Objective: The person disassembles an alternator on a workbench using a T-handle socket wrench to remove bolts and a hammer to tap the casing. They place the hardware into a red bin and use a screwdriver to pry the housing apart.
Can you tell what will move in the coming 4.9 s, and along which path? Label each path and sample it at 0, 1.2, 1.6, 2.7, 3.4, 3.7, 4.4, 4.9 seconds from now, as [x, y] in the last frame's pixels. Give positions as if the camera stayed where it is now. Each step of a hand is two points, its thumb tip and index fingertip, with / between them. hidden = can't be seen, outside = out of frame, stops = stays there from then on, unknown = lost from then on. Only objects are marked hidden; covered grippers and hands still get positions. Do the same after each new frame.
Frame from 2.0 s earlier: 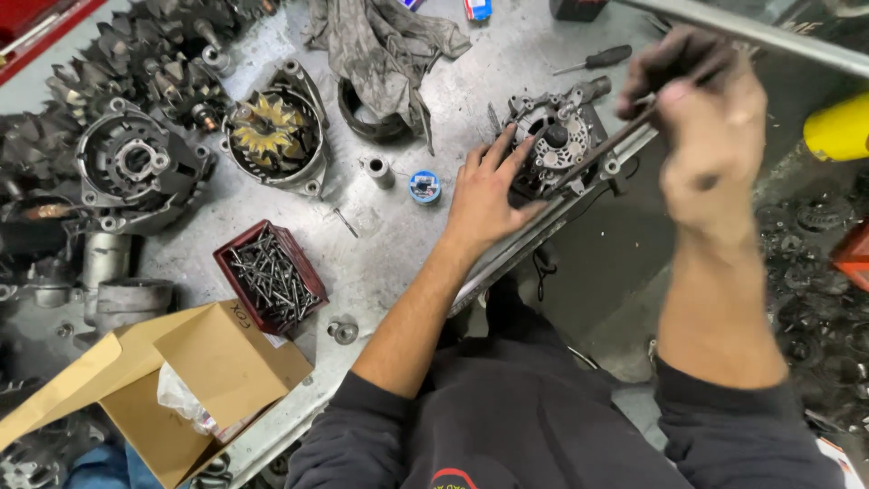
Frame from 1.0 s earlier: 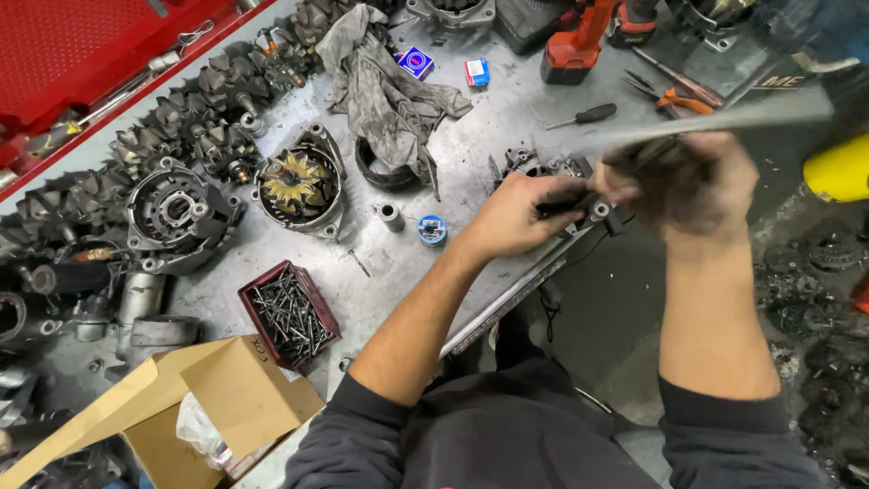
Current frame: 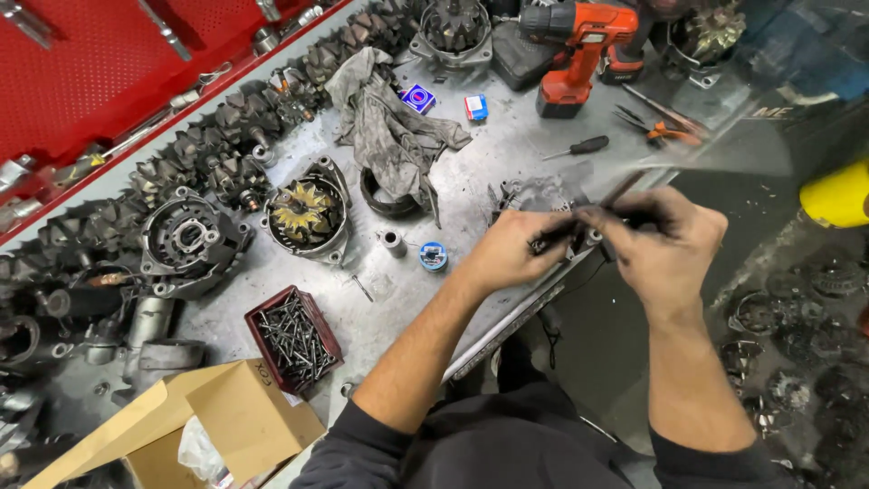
T-handle socket wrench: [611, 201] [607, 187] [601, 207] [695, 216] [736, 275] [736, 260] [709, 250] [612, 250]
left hand: [568, 253]/[582, 221] [574, 238]/[560, 202] [574, 239]/[561, 198] [534, 269]/[541, 250] [533, 265]/[539, 253] [543, 268]/[538, 248] [531, 261]/[536, 248] [533, 260]/[534, 247]
right hand: [593, 212]/[609, 193] [579, 203]/[583, 185] [566, 207]/[579, 187] [710, 190]/[714, 193] [734, 255]/[734, 266] [746, 242]/[731, 247] [703, 232]/[695, 237] [598, 223]/[599, 239]

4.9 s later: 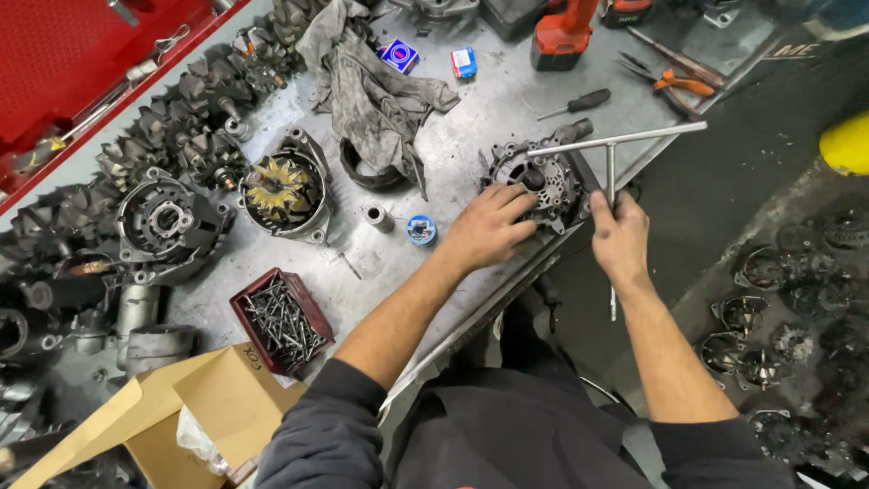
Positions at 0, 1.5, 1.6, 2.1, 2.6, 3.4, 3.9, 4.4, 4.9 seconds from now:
T-handle socket wrench: [611, 224] [611, 256] [611, 258] [615, 260] [619, 258] [620, 255] [620, 260] [708, 230] [549, 190]
left hand: [524, 241]/[524, 228] [507, 247]/[511, 239] [504, 247]/[509, 240] [506, 244]/[510, 237] [523, 249]/[529, 242] [515, 244]/[520, 236] [510, 254]/[512, 244] [512, 242]/[509, 224] [525, 237]/[529, 212]
right hand: [595, 196]/[598, 212] [595, 225]/[594, 234] [595, 226]/[593, 234] [598, 229]/[596, 238] [602, 226]/[603, 238] [600, 230]/[607, 246] [599, 235]/[604, 247] [719, 204]/[684, 231] [552, 177]/[541, 195]

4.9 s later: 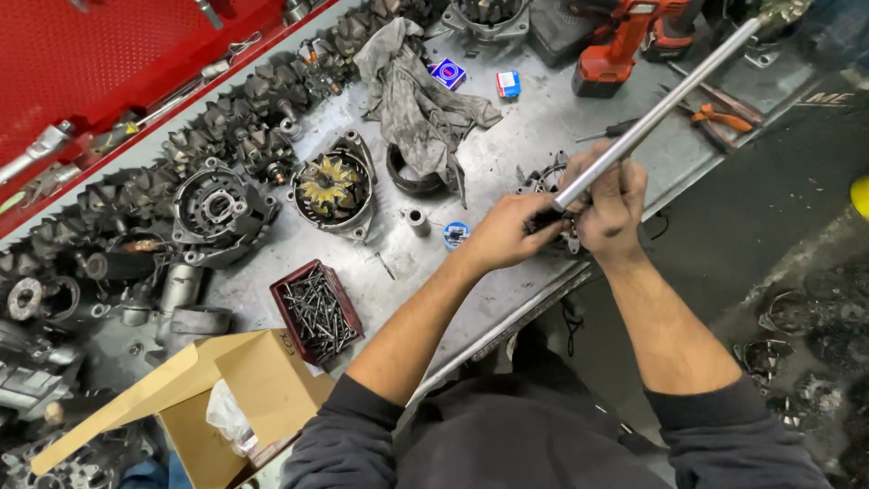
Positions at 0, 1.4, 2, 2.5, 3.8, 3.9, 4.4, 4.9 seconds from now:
T-handle socket wrench: [597, 183] [611, 167] [636, 175] [756, 205] [725, 248] [712, 246] [673, 241] [635, 250]
long steel bolt: hidden hidden hidden hidden [545, 221] [540, 227] [486, 241] [448, 278]
left hand: [565, 230]/[571, 208] [568, 237]/[575, 206] [550, 246]/[551, 223] [543, 252]/[546, 248] [529, 199]/[534, 185] [522, 205]/[528, 189] [470, 228]/[470, 214] [420, 267]/[426, 248]
right hand: [609, 164]/[591, 185] [581, 163]/[574, 159] [595, 160]/[596, 159] [754, 158]/[742, 172] [715, 211]/[715, 223] [706, 210]/[707, 222] [663, 209]/[665, 219] [619, 214]/[626, 222]

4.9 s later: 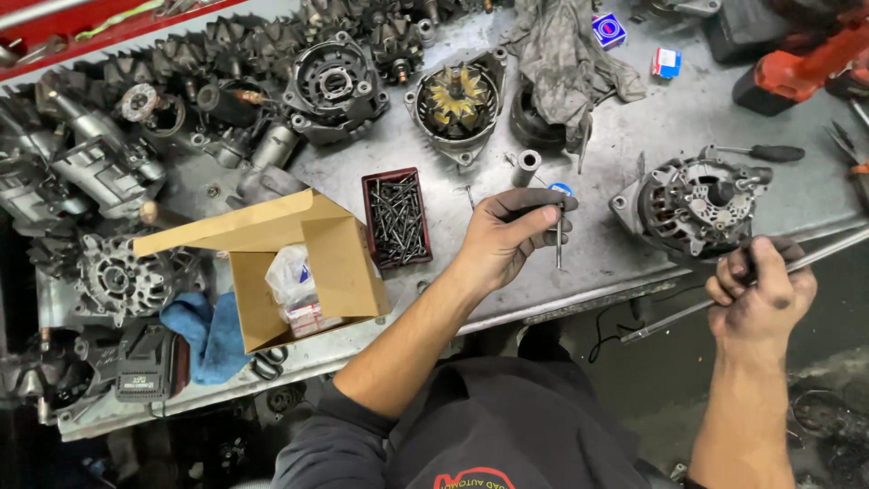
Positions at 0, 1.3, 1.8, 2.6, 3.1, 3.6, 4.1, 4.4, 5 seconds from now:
T-handle socket wrench: [760, 283] [713, 272] [691, 270] [699, 293] [694, 300] [712, 323] [746, 346] [786, 370] [795, 382]
long steel bolt: [559, 236] [471, 227] stops
long steel bolt: hidden hidden hidden hidden hidden [472, 239] [520, 243] hidden hidden
left hand: [547, 212]/[559, 197] [431, 282]/[426, 271] [418, 299]/[414, 265] [370, 257]/[367, 238] [409, 246]/[408, 247] [463, 237]/[475, 234] [519, 245]/[521, 228] [630, 243]/[638, 223] [649, 242]/[661, 225]
right hand: [760, 242]/[764, 252] [710, 231]/[715, 244] [687, 233]/[691, 244] [692, 261]/[697, 270] [688, 267]/[692, 272] [712, 288]/[713, 294] [752, 314]/[751, 330] [794, 342]/[791, 344] [803, 349]/[799, 348]

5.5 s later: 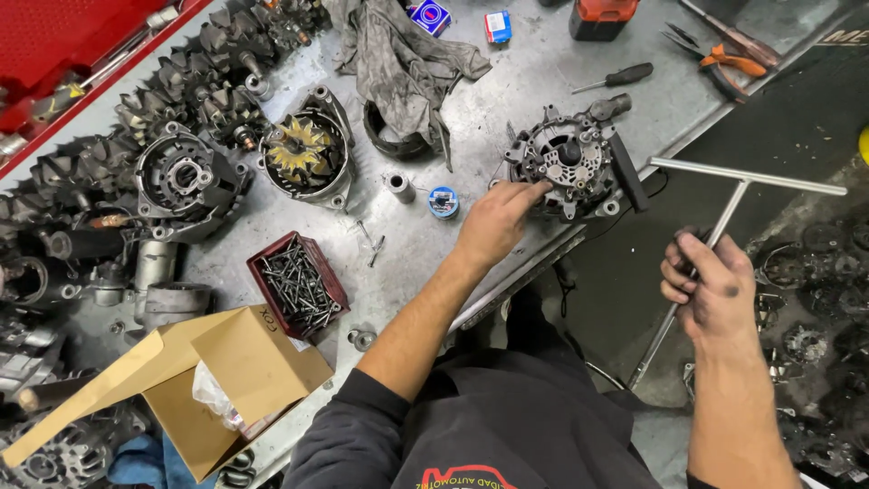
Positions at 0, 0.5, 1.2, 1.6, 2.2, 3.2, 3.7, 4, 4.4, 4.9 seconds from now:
T-handle socket wrench: [694, 272] [704, 207] [631, 146] [636, 136] [670, 131] [675, 108] [690, 132] [691, 117] [664, 142] [656, 136]
assembled alternator: [568, 164] [568, 164] [555, 172] [555, 165] [559, 150] [555, 163] [554, 161] [556, 162] [569, 147] [569, 147]
left hand: [520, 212]/[545, 183] [513, 206]/[534, 169] [524, 222]/[509, 138] [534, 224]/[505, 161] [529, 217]/[506, 173] [522, 213]/[504, 128] [532, 213]/[503, 125] [527, 215]/[501, 126] [610, 199]/[601, 140] [616, 189]/[596, 159]
right hand: [687, 239]/[686, 237] [722, 172]/[687, 189] [700, 120]/[629, 146] [661, 122]/[622, 134] [712, 121]/[661, 129] [741, 68]/[672, 113] [751, 120]/[676, 149] [701, 112]/[686, 105] [621, 147]/[641, 124] [617, 158]/[626, 145]

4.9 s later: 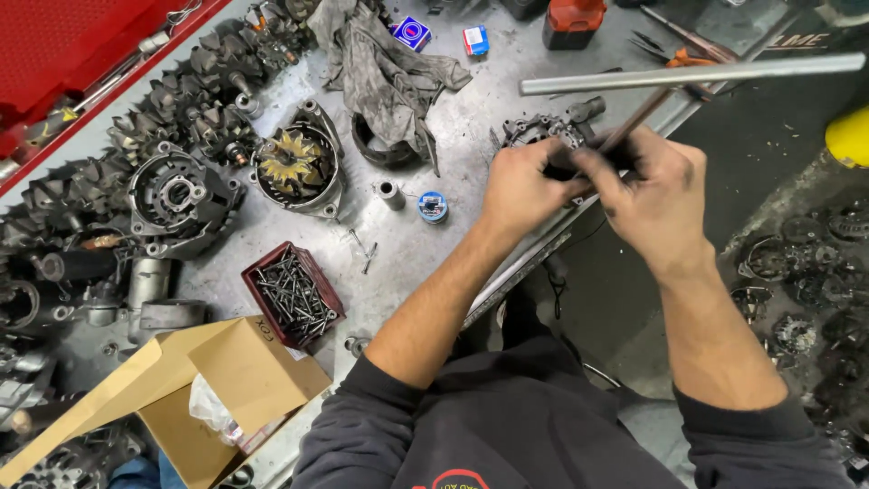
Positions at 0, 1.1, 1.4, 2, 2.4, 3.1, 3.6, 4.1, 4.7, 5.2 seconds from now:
T-handle socket wrench: [625, 133] [618, 135] [639, 118] [630, 143] [622, 143] [650, 143] [639, 149] [640, 135] [633, 152] [644, 138]
assembled alternator: [550, 147] [548, 173] [542, 171] [538, 167] [535, 165] [538, 170] stops
left hand: [594, 186]/[573, 159] [520, 222]/[500, 136] [524, 223]/[493, 140] [519, 224]/[488, 144] [517, 224]/[486, 145] [516, 222]/[489, 144] [514, 222]/[490, 144] [513, 224]/[489, 145] [513, 223]/[493, 145] [519, 225]/[489, 150]
right hand: [589, 153]/[597, 142] [619, 90]/[643, 26] [660, 111]/[714, 58] [800, 103]/[644, 101] [698, 69]/[642, 118] [749, 56]/[688, 143] [624, 91]/[641, 111] [655, 78]/[641, 118] [789, 99]/[666, 139] [745, 49]/[687, 119]

